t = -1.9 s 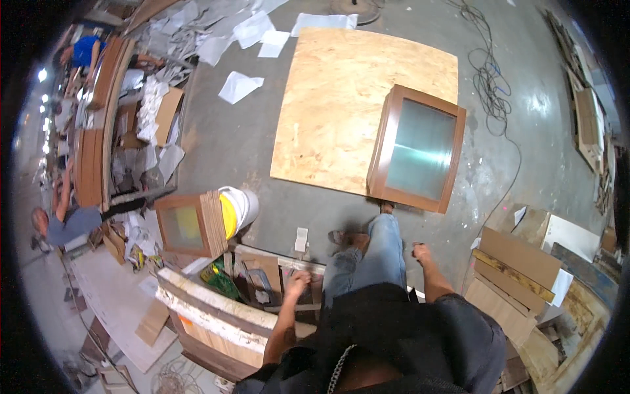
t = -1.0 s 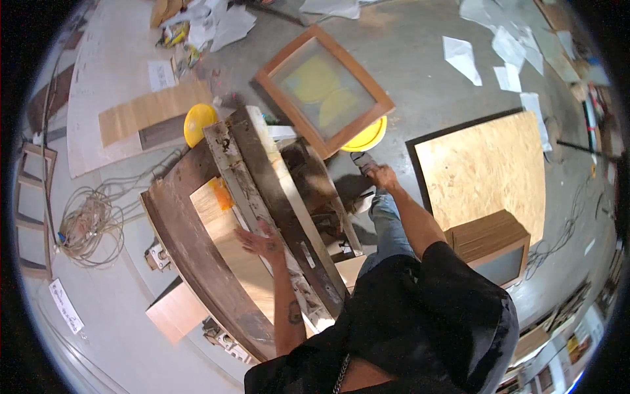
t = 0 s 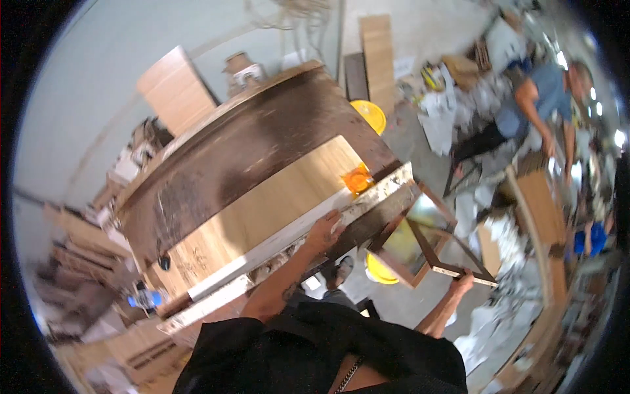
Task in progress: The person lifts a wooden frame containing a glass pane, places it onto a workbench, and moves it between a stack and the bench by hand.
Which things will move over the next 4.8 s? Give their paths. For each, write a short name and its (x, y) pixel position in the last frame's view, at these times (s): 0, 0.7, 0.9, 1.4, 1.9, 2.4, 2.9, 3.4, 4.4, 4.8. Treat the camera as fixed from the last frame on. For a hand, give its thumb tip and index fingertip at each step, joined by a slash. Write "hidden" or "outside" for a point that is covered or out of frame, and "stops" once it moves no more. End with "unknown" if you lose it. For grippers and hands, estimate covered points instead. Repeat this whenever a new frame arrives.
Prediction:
wooden frame with glass pane: (449, 252) (341, 208) (230, 188) (209, 165) (230, 177) (214, 166) (214, 165) (214, 170) (211, 166) (192, 154)
left hand: (342, 230)/(336, 214) (244, 213)/(257, 211) (202, 204)/(215, 209) (187, 186)/(179, 196) unknown
right hand: (466, 272)/(465, 270) (417, 210)/(432, 181) (318, 151)/(330, 140) (266, 129)/(281, 117) (263, 136)/(274, 121) (262, 135)/(272, 119) (262, 135)/(272, 119) (265, 133)/(276, 119) (265, 132)/(276, 119) (289, 112)/(281, 112)

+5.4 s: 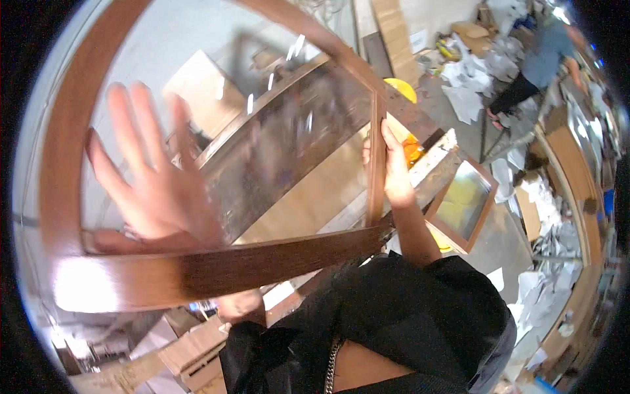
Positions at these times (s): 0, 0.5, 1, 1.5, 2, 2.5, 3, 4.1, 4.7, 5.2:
wooden frame with glass pane: (231, 133) (384, 150) (510, 297) (480, 357) outside (363, 376) (367, 378) (361, 380) stops
left hand: (89, 275)/(80, 158) (247, 215)/(255, 142) (394, 215)/(442, 168) (450, 341)/(471, 338) (432, 391)/(440, 384) (383, 370)/(391, 364) (379, 370)/(392, 362) (377, 370)/(386, 363) (359, 362)/(365, 352) (360, 279)/(362, 273)
right hand: (385, 123)/(366, 135) (534, 300)/(530, 253) outside outside outside (344, 393)/(339, 393) outside (343, 393)/outside (329, 384)/(321, 380) (300, 339)/(298, 338)

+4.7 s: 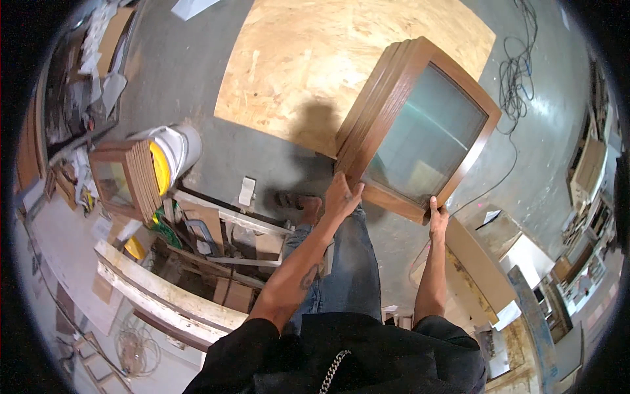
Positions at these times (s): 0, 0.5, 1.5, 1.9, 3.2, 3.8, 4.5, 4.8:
wooden frame with glass pane: (423, 138) (415, 157) stops
wooden frame with glass pane: (114, 183) (114, 183) (123, 178) (110, 195) (200, 347) (207, 345) stops
left hand: (359, 184)/(342, 173) (208, 287)/(209, 276) (180, 312)/(185, 318) (181, 302)/(185, 307) (241, 354)/(247, 345) (241, 344)/(254, 348) stops
right hand: (432, 198)/(432, 201) (364, 247)/(366, 246) (163, 168)/(178, 164) (144, 154)/(146, 157) (166, 323)/(162, 310) (180, 320)/(172, 316) stops

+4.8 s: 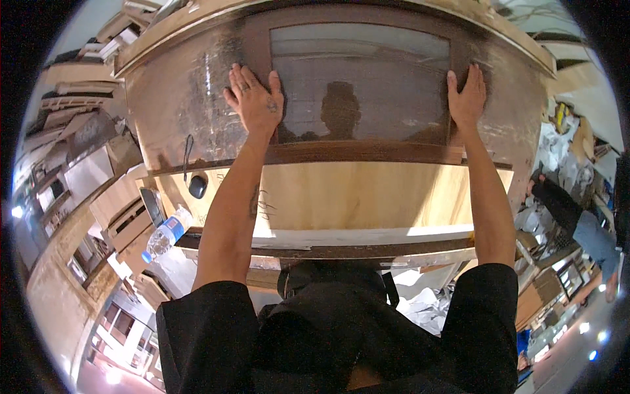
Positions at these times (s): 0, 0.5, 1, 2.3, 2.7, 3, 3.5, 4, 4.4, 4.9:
wooden frame with glass pane: (360, 84) (361, 86) (363, 103) (367, 81) (377, 283) (430, 368) outside (363, 382) (280, 310) (273, 297)
left hand: (272, 76)/(241, 69) (275, 77)/(242, 71) (277, 74)/(241, 63) (268, 66)/(251, 58) (107, 282)/(140, 295) outside outside (366, 383)/(388, 377) (299, 310)/(308, 304) (288, 291)/(300, 292)
right hand: (450, 74)/(472, 66) (449, 74)/(472, 66) (453, 70)/(474, 61) (480, 75)/(474, 69) (532, 195)/(530, 180) (525, 323)/(530, 287) (426, 383)/(444, 376) (329, 384)/(342, 370) (260, 314)/(253, 308) (252, 298)/(248, 297)

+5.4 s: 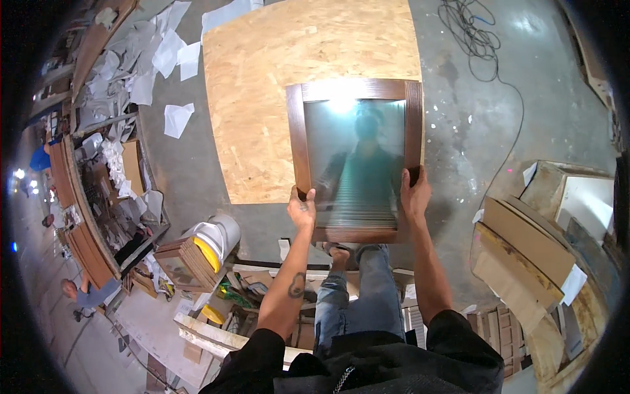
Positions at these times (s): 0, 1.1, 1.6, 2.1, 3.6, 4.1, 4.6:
wooden frame with glass pane: (356, 163) (363, 159) (360, 157) (372, 156) hidden hidden hidden
wooden frame with glass pane: (177, 268) (177, 268) (177, 268) (177, 268) (177, 268) (179, 272) (157, 303)
left hand: (314, 190)/(298, 185) (345, 245)/(371, 244) (350, 240)/(361, 224) (356, 236)/(365, 224) (255, 349)/(256, 358) (251, 347)/(252, 354) (241, 343)/(245, 351)
right hand: (408, 171)/(420, 166) (359, 89)/(362, 79) (342, 83)/(364, 81) (346, 87)/(366, 84) (253, 245)/(257, 239) (210, 244)/(215, 235) (144, 273)/(145, 271)

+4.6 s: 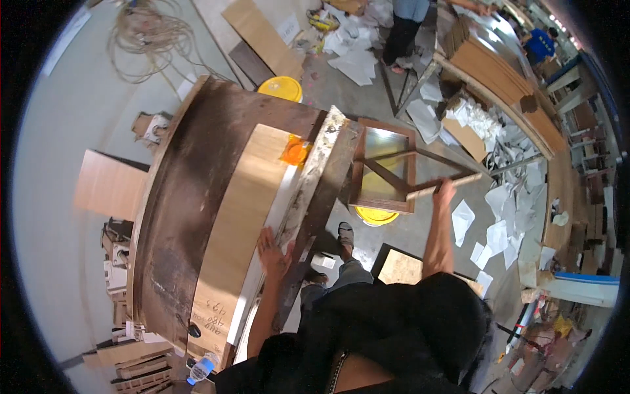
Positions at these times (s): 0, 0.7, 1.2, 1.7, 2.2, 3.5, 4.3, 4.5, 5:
wooden frame with glass pane: (415, 172) (284, 246) (197, 275) (169, 228) (168, 232) (170, 234) (175, 234) (169, 234) (175, 225)
left hand: (289, 244)/(265, 229) (196, 259)/(223, 247) (183, 310)/(191, 311) (167, 269)/(159, 282) (172, 274)/(163, 284) (170, 272)/(162, 281) (173, 268)/(165, 277) (172, 273)/(164, 283) (152, 272)/(164, 267)
right hand: (441, 180)/(439, 180) (450, 254)/(421, 178) (218, 220)/(224, 205) (189, 184)/(188, 162) (195, 184)/(195, 165) (195, 181)/(194, 162) (197, 174)/(197, 155) (194, 184)/(195, 165) (183, 173)/(190, 168)

